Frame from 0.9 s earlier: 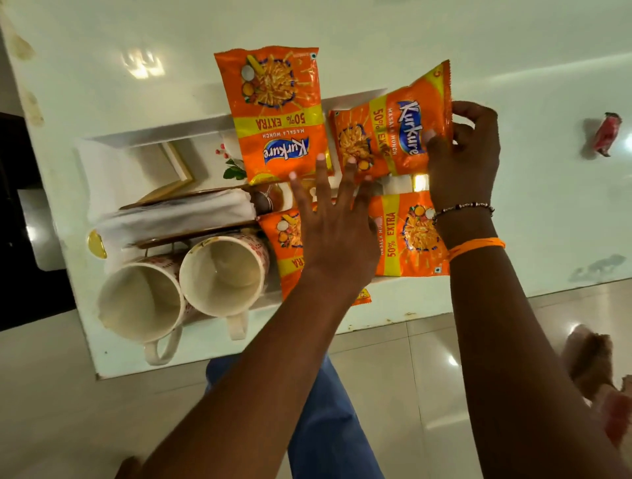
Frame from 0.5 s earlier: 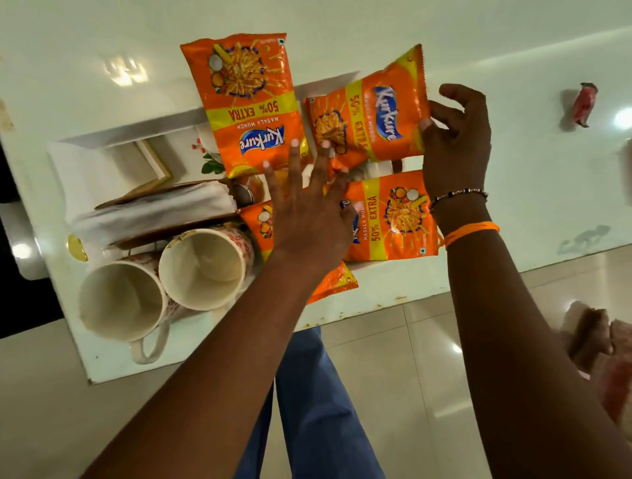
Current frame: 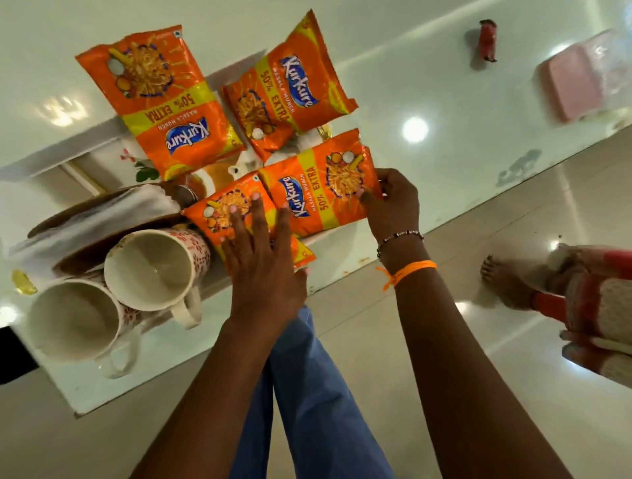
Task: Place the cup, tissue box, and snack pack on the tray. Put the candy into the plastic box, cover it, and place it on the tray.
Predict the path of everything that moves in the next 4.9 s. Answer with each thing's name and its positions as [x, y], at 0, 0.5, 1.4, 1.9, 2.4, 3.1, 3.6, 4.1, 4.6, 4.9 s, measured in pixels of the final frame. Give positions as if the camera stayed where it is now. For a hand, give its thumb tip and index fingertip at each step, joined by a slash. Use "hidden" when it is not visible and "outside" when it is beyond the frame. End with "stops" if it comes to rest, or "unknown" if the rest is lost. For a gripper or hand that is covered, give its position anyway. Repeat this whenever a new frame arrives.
white serving tray: [183, 202] [183, 202] [207, 197] [204, 191] [271, 111] [295, 63] [271, 63] stops
orange Kurkure snack pack: [321, 185] [333, 172] [438, 31] stops
orange Kurkure snack pack: [242, 227] [250, 219] [359, 84] stops
clear plastic box: [595, 75] [595, 75] [595, 75] [595, 75] [595, 75] [595, 75] [595, 75] [597, 54] [602, 29] [595, 49]
pink box lid: [575, 81] [575, 81] [575, 81] [575, 81] [575, 81] [575, 81] [575, 81] [578, 59] [586, 27] [541, 72]
left hand: [311, 262]/[281, 198] [296, 254]/[280, 196] [100, 368]/[112, 365] [109, 339]/[97, 330] [178, 245]/[165, 231] [244, 185]/[221, 171] [396, 167]/[413, 155] [562, 98]/[567, 94] outside/[565, 32] outside/[565, 41]
right hand: [364, 193]/[364, 176] [370, 172]/[377, 153] [339, 222]/[336, 217] [335, 219]/[333, 208] [413, 143]/[415, 123] [440, 80]/[438, 68] [570, 63]/[580, 33] [585, 37]/[612, 2] outside/[622, 7] [599, 46]/[581, 49]

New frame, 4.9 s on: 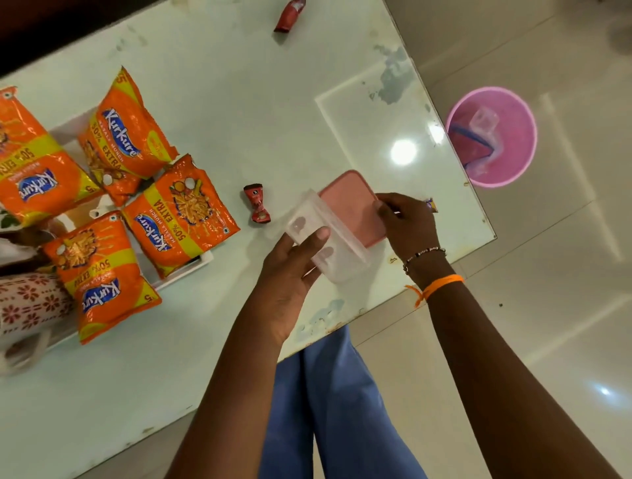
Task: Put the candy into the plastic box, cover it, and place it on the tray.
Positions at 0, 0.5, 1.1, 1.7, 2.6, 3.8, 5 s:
clear plastic box: [327, 238] [310, 214] [288, 179] [301, 236] [274, 285] [299, 215] outside
pink box lid: [354, 207] [357, 221] [357, 221] [357, 221] [357, 221] [316, 188] [23, 390]
red wrapped candy: [257, 202] [257, 202] [257, 202] [257, 202] [275, 180] [296, 221] hidden
red wrapped candy: [289, 15] [289, 15] [289, 15] [332, 117] [276, 300] [309, 239] hidden
small blue wrapped candy: [431, 205] [414, 200] [284, 171] [299, 230] [266, 283] hidden hidden
left hand: [324, 239]/[317, 215] [280, 205]/[310, 199] [247, 164]/[273, 145] [266, 225]/[289, 214] [232, 285]/[256, 264] [273, 213]/[286, 191] outside
right hand: [380, 201]/[371, 197] [404, 199]/[404, 188] [318, 50]/[307, 18] [319, 127]/[325, 129] [264, 185]/[267, 171] [333, 211]/[341, 196] outside

